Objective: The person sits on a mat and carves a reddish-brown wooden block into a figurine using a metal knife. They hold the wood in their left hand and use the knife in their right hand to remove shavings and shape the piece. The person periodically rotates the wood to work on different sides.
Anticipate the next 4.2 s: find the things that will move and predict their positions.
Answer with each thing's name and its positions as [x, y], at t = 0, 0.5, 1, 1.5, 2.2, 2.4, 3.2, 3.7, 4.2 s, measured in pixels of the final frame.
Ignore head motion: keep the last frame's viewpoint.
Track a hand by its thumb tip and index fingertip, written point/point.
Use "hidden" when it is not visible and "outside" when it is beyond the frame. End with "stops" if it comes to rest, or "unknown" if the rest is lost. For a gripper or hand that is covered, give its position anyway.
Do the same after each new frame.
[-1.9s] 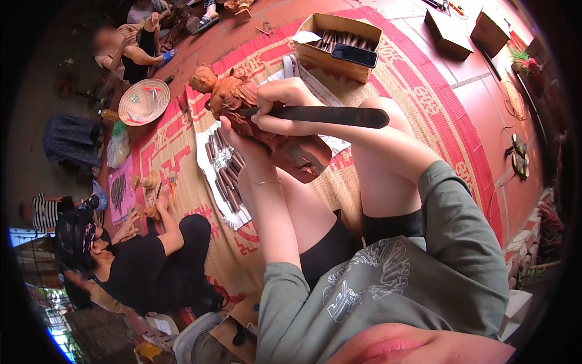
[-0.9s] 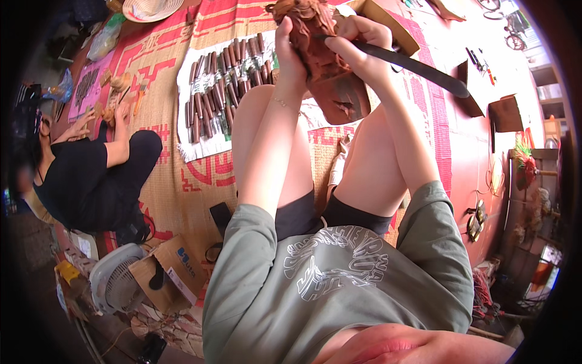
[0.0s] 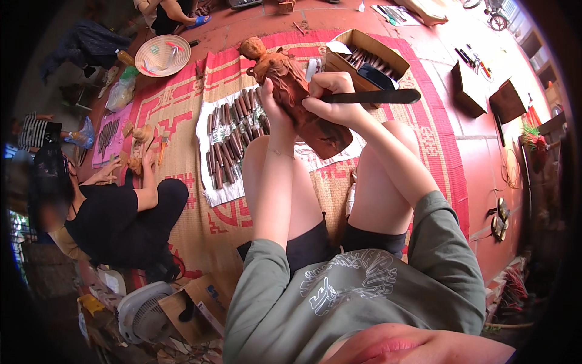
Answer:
reddish-brown wooden figurine: [296, 98] [290, 99] [280, 97] [287, 103] [302, 107] [304, 106] [308, 109] [308, 108] [300, 103]
long flat metal carving knife: [364, 97] [359, 99] [359, 76] [343, 64] [325, 35] [322, 31] [285, 30] [303, 22] [315, 17]
left hand: [261, 79]/[286, 64] [257, 82]/[285, 65] [247, 84]/[280, 75] [254, 82]/[277, 74] [277, 79]/[303, 80] [274, 79]/[307, 81] [282, 77]/[306, 78] [284, 76]/[311, 81] [275, 78]/[302, 77]
right hand: [306, 98]/[319, 98] [304, 95]/[318, 97] [310, 73]/[316, 69] [294, 69]/[300, 63] [295, 57]/[296, 56] [297, 59]/[300, 55] [288, 70]/[290, 64] [289, 67]/[294, 59] [294, 55]/[296, 54]

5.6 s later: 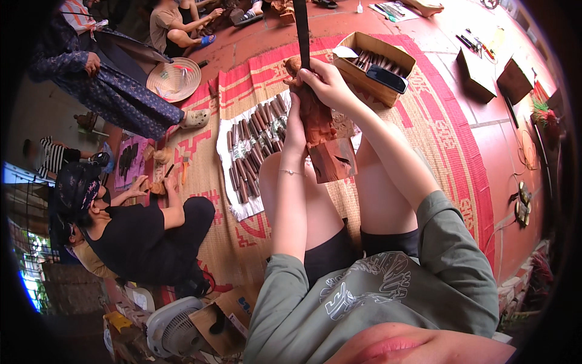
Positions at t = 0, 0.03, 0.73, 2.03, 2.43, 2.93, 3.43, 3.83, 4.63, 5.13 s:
reddish-brown wooden figurine: [319, 122] [320, 122] [323, 122] [326, 120] [328, 123] [306, 131] [289, 148] [240, 241] [272, 119] [286, 122]
long flat metal carving knife: [303, 38] [308, 35] [318, 32] [314, 31] [313, 35] [339, 50] [394, 76] [462, 132] [418, 42] [389, 55]
left hand: [292, 93]/[310, 85] [293, 94]/[310, 85] [321, 101]/[327, 97] [326, 104]/[330, 98] [329, 105]/[329, 98] [311, 112]/[297, 105] [305, 150]/[273, 131] [215, 263]/[216, 225] [233, 110]/[258, 88] [254, 109]/[267, 101]
right hand: [302, 71]/[303, 73] [302, 70]/[304, 71] [311, 64]/[306, 70] [312, 65]/[310, 72] [310, 69]/[308, 73] [325, 65]/[321, 72] [371, 105]/[362, 112] [432, 140]/[425, 139] [381, 58]/[370, 60] [363, 62]/[355, 67]

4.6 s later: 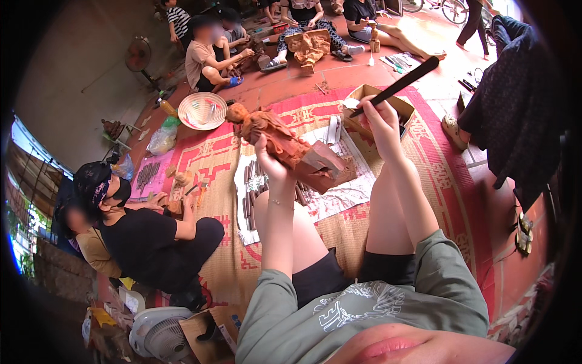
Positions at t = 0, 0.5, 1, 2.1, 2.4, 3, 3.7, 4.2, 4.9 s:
reddish-brown wooden figurine: [286, 147] [298, 155] [287, 155] [196, 208] [193, 214] [205, 213] [209, 204] [225, 188] [231, 186]
long flat metal carving knife: [395, 87] [380, 101] [371, 100] [286, 216] [293, 163] [279, 181] [302, 168] [298, 185] [322, 183]
left hand: [259, 136]/[279, 124] [274, 142]/[285, 138] [269, 140]/[280, 137] [169, 218]/[158, 192] [157, 249]/[150, 224] [165, 240]/[158, 215] [167, 232]/[163, 206] [181, 210]/[178, 186] [183, 206]/[186, 174]
right hand: [367, 103]/[359, 105] [359, 108]/[353, 112] [350, 110]/[345, 115] [315, 208]/[317, 206] [319, 172]/[322, 173] [308, 179]/[311, 181] [319, 164]/[323, 165] [317, 183]/[327, 189] [329, 192]/[331, 203]

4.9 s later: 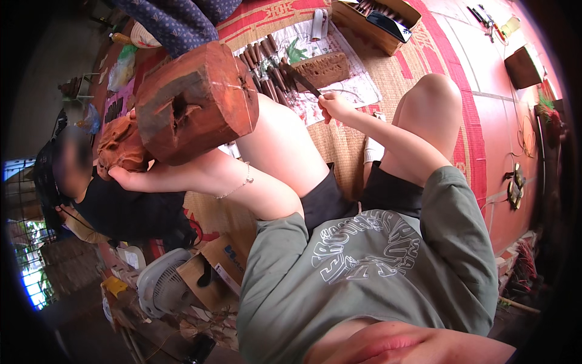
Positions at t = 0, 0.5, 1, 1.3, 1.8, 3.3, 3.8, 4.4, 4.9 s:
reddish-brown wooden figurine: [177, 114] [196, 98] [234, 78] [243, 80] [248, 80] [296, 63] [305, 61] [308, 64] [316, 67]
long flat metal carving knife: [307, 85] [340, 19] [395, 129] [409, 102] [397, 103] [457, 93] outside outside outside
left hand: [112, 176]/[110, 120] [119, 144]/[121, 93] [152, 90]/[173, 49] [154, 86]/[186, 41] [154, 84]/[176, 41] [274, 37]/[285, 35] [272, 34]/[305, 31] [268, 36]/[305, 27] [278, 36]/[315, 33]
right hand: [317, 95]/[320, 108] [367, 36]/[373, 50] [412, 163]/[413, 184] [424, 128]/[416, 141] [412, 118]/[411, 133] [433, 86]/[418, 87] [321, 11]/[318, 19] [301, 20]/[303, 23] [303, 30]/[304, 29]

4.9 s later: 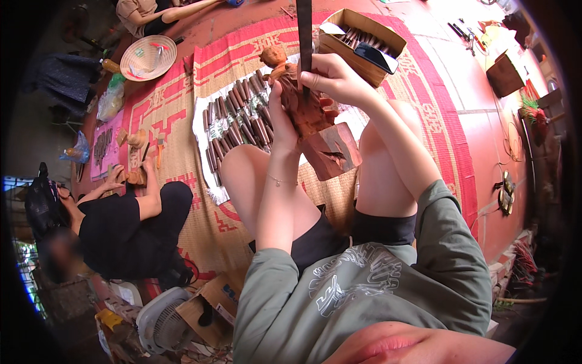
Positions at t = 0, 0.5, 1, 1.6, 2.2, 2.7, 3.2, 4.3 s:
reddish-brown wooden figurine: [311, 114] [311, 110] [301, 104] [260, 107] [249, 110] [250, 112] [242, 118] [300, 113]
long flat metal carving knife: [305, 41] [308, 28] [325, 18] hidden hidden hidden hidden hidden
left hand: [272, 83]/[309, 77] [280, 82]/[317, 81] [263, 86]/[298, 71] [211, 108]/[243, 79] [198, 122]/[227, 87] [205, 118]/[221, 89] [204, 125]/[227, 104] [270, 96]/[297, 80]
right hand: [298, 78]/[299, 75] [302, 69]/[305, 71] [326, 51]/[333, 57] [353, 75]/[342, 68] [384, 240]/[382, 231] [387, 240]/[384, 233] [391, 250]/[388, 242] [332, 89]/[327, 87]

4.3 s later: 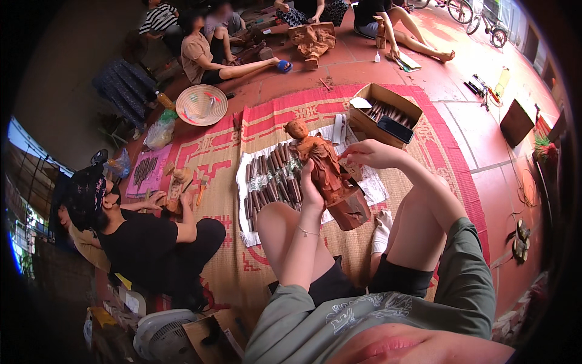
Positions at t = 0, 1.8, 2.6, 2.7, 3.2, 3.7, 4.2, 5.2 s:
reddish-brown wooden figurine: [327, 175] [300, 179] [300, 185] [300, 184] [296, 185] [300, 185] [300, 185] [308, 186]
long flat metal carving knife: hidden hidden [319, 109] [318, 108] [321, 109] [319, 113] [319, 110] [303, 115]
left hand: [307, 161]/[327, 151] [279, 171]/[300, 161] [272, 173]/[293, 162] [273, 173]/[293, 162] [269, 173]/[285, 163] [273, 170]/[289, 162] [273, 171]/[291, 162] [287, 165]/[304, 160]
right hand: [352, 158]/[349, 157] [328, 184]/[333, 184] [318, 128]/[318, 138] [318, 126]/[319, 138] [309, 134]/[313, 132] [306, 139]/[312, 134] [306, 139]/[310, 134] [299, 156]/[302, 155]

